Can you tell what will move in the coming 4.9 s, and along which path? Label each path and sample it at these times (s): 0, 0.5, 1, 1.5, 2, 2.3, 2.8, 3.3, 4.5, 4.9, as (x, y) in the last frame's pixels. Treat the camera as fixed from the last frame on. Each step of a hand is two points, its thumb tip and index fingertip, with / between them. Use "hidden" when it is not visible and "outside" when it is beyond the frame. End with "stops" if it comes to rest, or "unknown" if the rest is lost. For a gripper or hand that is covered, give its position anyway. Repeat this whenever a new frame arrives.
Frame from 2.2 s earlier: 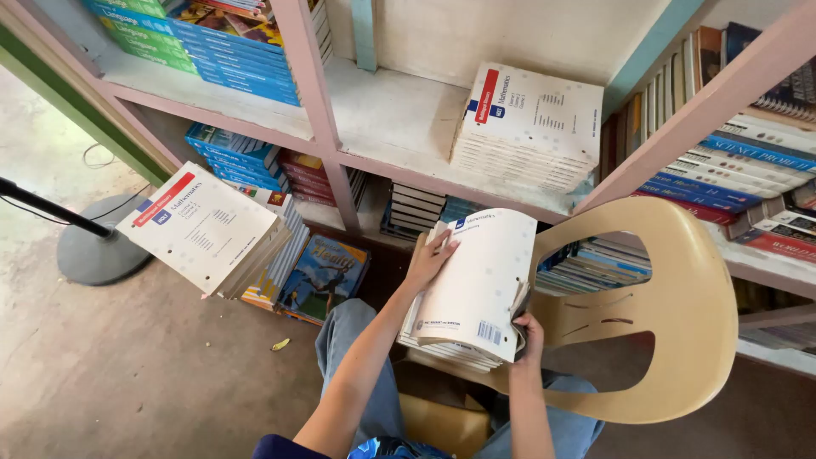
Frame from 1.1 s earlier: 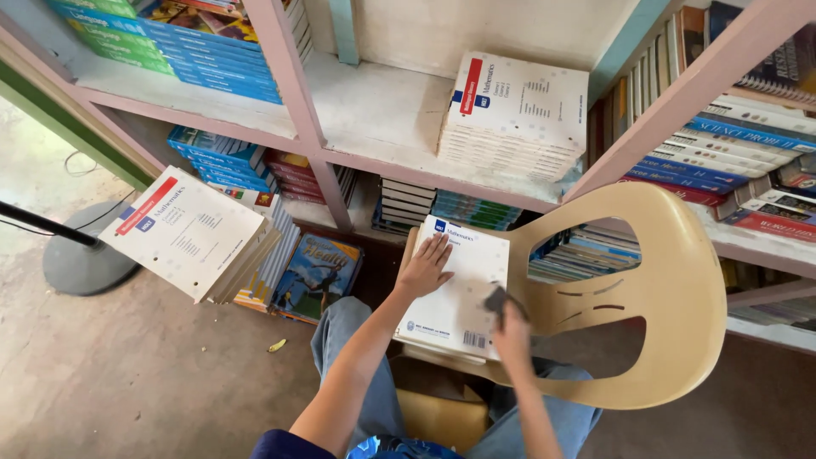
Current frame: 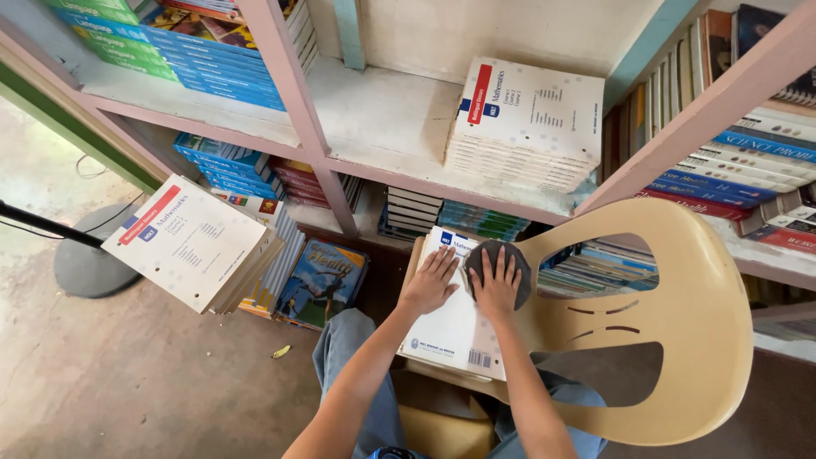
dark gray cleaning cloth: (497, 275) (484, 338) (492, 267) (477, 348) (484, 275) (487, 273) (494, 334) (500, 271) (450, 315) (455, 258)
left hand: (461, 286)/(460, 259) (460, 284)/(460, 256) (459, 281)/(458, 256) (461, 280)/(459, 254) (462, 281)/(460, 253) (461, 280)/(459, 252) (460, 281)/(459, 252) (460, 280)/(457, 253) (469, 333)/(474, 298) (472, 269)/(475, 243)
right hand: (471, 271)/(484, 248) (456, 340)/(465, 311) (464, 262)/(472, 239) (446, 352)/(455, 323) (455, 277)/(459, 252) (458, 273)/(467, 249) (466, 329)/(479, 305) (472, 264)/(486, 242) (481, 282)/(493, 258) (483, 282)/(494, 261)

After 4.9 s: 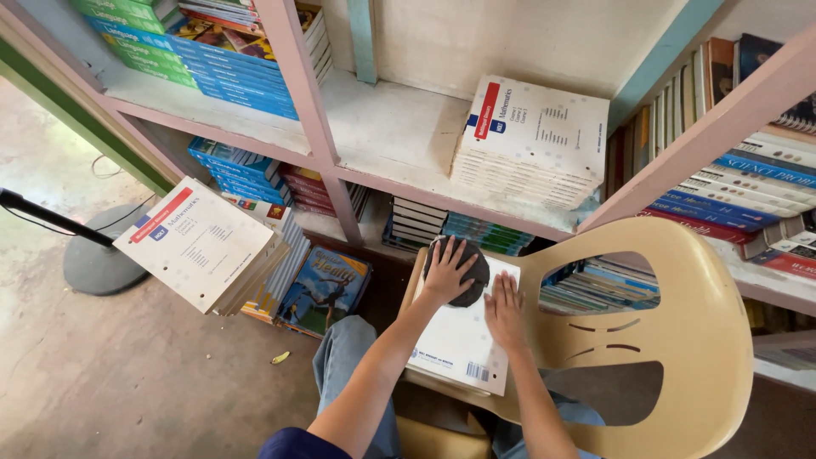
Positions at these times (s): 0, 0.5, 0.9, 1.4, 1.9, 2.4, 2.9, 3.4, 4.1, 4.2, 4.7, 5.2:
white Mathematics workbook: (464, 315) (464, 315) (464, 315) (464, 315) (464, 315) (464, 315) (464, 315) (464, 315) (464, 315) (460, 313) (464, 327) (476, 332)
dark gray cleaning cloth: (456, 270) (432, 341) (442, 303) (460, 289) (465, 341) (469, 338) (489, 314) (493, 304) (493, 343) (491, 341) (500, 318) (534, 328)
left hand: (474, 282)/(478, 256) (447, 351)/(458, 327) (456, 311)/(466, 289) (476, 296)/(480, 272) (475, 305)/(477, 280) (463, 278)/(465, 258) (462, 279)/(466, 259) (460, 277)/(464, 256) (467, 287)/(463, 255) (467, 291)/(468, 256) (474, 277)/(485, 258) (467, 301)/(461, 288)
right hand: (484, 295)/(495, 275) (489, 294)/(497, 273) (487, 295)/(495, 274) (490, 296)/(495, 272) (501, 298)/(507, 280) (448, 330)/(459, 305) (468, 304)/(483, 283) (477, 296)/(502, 277) (489, 336)/(505, 318) (489, 337)/(499, 317) (506, 332)/(497, 315) (520, 331)/(525, 313)

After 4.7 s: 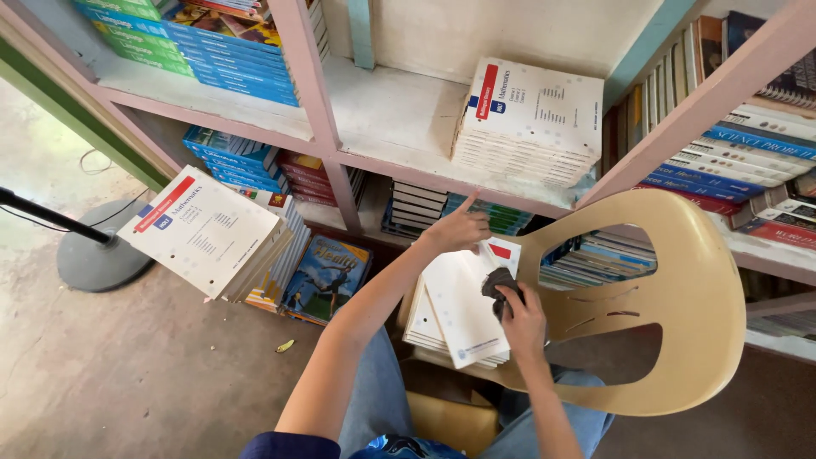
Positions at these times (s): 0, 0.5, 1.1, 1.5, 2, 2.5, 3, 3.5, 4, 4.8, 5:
white Mathematics workbook: (467, 301) (480, 301) (525, 300) (494, 288) (507, 295) (503, 293) (502, 292) (496, 291) (485, 294) (479, 286) (476, 286)
dark gray cleaning cloth: (501, 291) (536, 294) (492, 292) (538, 302) (488, 295) (546, 307) (484, 292) (487, 293) (492, 296) stops
left hand: (473, 254)/(484, 234) (470, 274)/(464, 261) (457, 263)/(460, 265) (457, 274)/(454, 270) (455, 271)/(455, 274) (457, 279)/(456, 276) (448, 273)/(447, 276) (446, 275)/(447, 275) (476, 307)/(488, 280) (475, 288)/(481, 284) (476, 289)/(495, 283)
right hand: (507, 303)/(498, 286) (522, 298)/(527, 280) (466, 274)/(475, 260) (531, 287)/(532, 278) (467, 277)/(468, 265) (540, 295)/(536, 281) (462, 282)/(459, 266) (476, 302)/(489, 275) (482, 294)/(486, 285) (531, 315)/(528, 293) (525, 307)/(525, 290)

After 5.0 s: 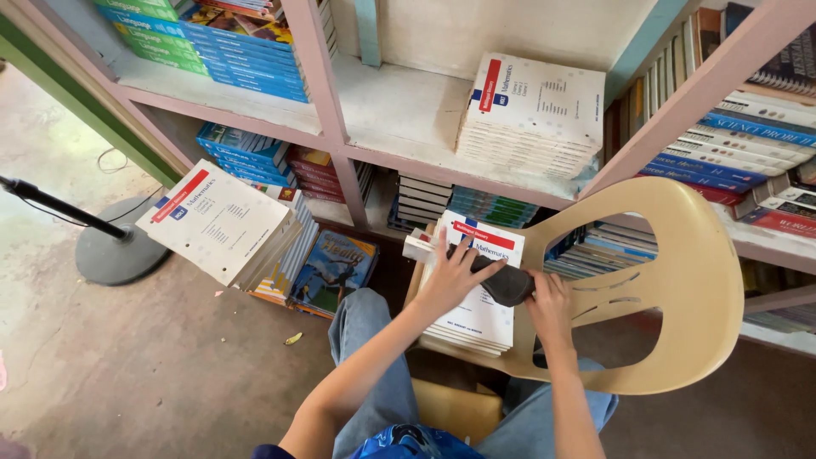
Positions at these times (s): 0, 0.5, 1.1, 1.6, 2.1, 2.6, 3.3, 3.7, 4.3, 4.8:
dark gray cleaning cloth: (498, 279) (435, 249) (432, 246) (472, 262) (422, 243) (449, 287) (465, 300) (464, 296) (469, 298) (464, 302)
left hand: (481, 269)/(500, 262) (455, 264)/(474, 251) (461, 255)/(469, 248) (496, 271)/(506, 263) (450, 249)/(455, 243) (474, 295)/(485, 287) (491, 291)/(490, 273) (480, 309)/(487, 283) (455, 278)/(465, 262) (458, 289)/(456, 281)
right hand: (529, 292)/(530, 275) (519, 285)/(527, 283) (525, 281)/(532, 278) (518, 284)/(526, 277) (530, 280)/(536, 278) (513, 307)/(514, 299) (507, 333)/(504, 315) (508, 339)/(503, 317) (461, 305)/(461, 299) (462, 310)/(463, 301)

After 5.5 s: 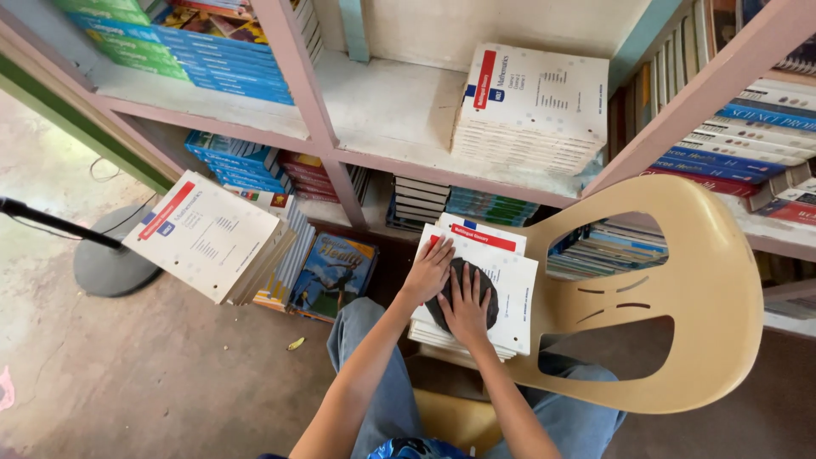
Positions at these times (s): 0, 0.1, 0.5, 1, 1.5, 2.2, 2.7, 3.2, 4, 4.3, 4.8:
white Mathematics workbook: (476, 288) (476, 288) (476, 288) (476, 288) (476, 288) (475, 272) (481, 262) (481, 264) (486, 260) stops
dark gray cleaning cloth: (464, 296) (465, 292) (475, 263) (475, 291) (514, 271) (505, 298) (472, 314) (461, 331) stops
left hand: (452, 265)/(457, 248) (449, 266)/(456, 247) (459, 255)/(454, 229) (458, 254)/(453, 230) (455, 251)/(451, 227) (459, 251)/(452, 225) (464, 243)/(459, 218) (458, 283)/(467, 269) (448, 298)/(457, 275) (448, 298)/(455, 281) (449, 285)/(455, 274)
right hand: (439, 294)/(451, 270) (443, 289)/(451, 263) (456, 258)/(457, 235) (454, 286)/(462, 261) (503, 255)/(523, 243) (485, 286)/(503, 268) (451, 316)/(452, 290) (442, 338)/(434, 315) (500, 325)/(499, 304) (506, 324)/(496, 302) (505, 314)/(490, 294)

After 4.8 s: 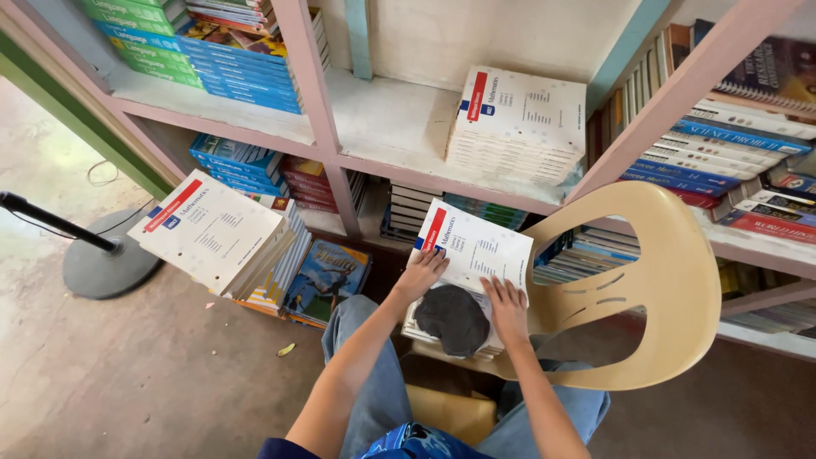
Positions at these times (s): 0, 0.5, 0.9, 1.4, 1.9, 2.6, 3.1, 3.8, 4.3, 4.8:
white Mathematics workbook: (472, 251) (476, 244) (478, 234) (501, 196) (544, 101) (529, 120) (520, 108) (521, 93) (520, 91) (517, 99)
left hand: (443, 271)/(449, 261) (450, 256)/(455, 255) (449, 235)/(454, 234) (467, 184)/(473, 181) (512, 75)/(518, 74) (496, 119)/(503, 119) (490, 122)/(496, 119) (492, 132)/(495, 111) (490, 129)/(497, 108) (478, 192)/(486, 168)
right hand: (494, 298)/(480, 277) (505, 277)/(496, 264) (512, 256)/(498, 245) (542, 196)/(529, 186) (595, 95)/(584, 84) (572, 136)/(559, 125) (558, 142)/(547, 128) (549, 140)/(539, 120) (550, 144)/(539, 115) (519, 176)/(520, 152)

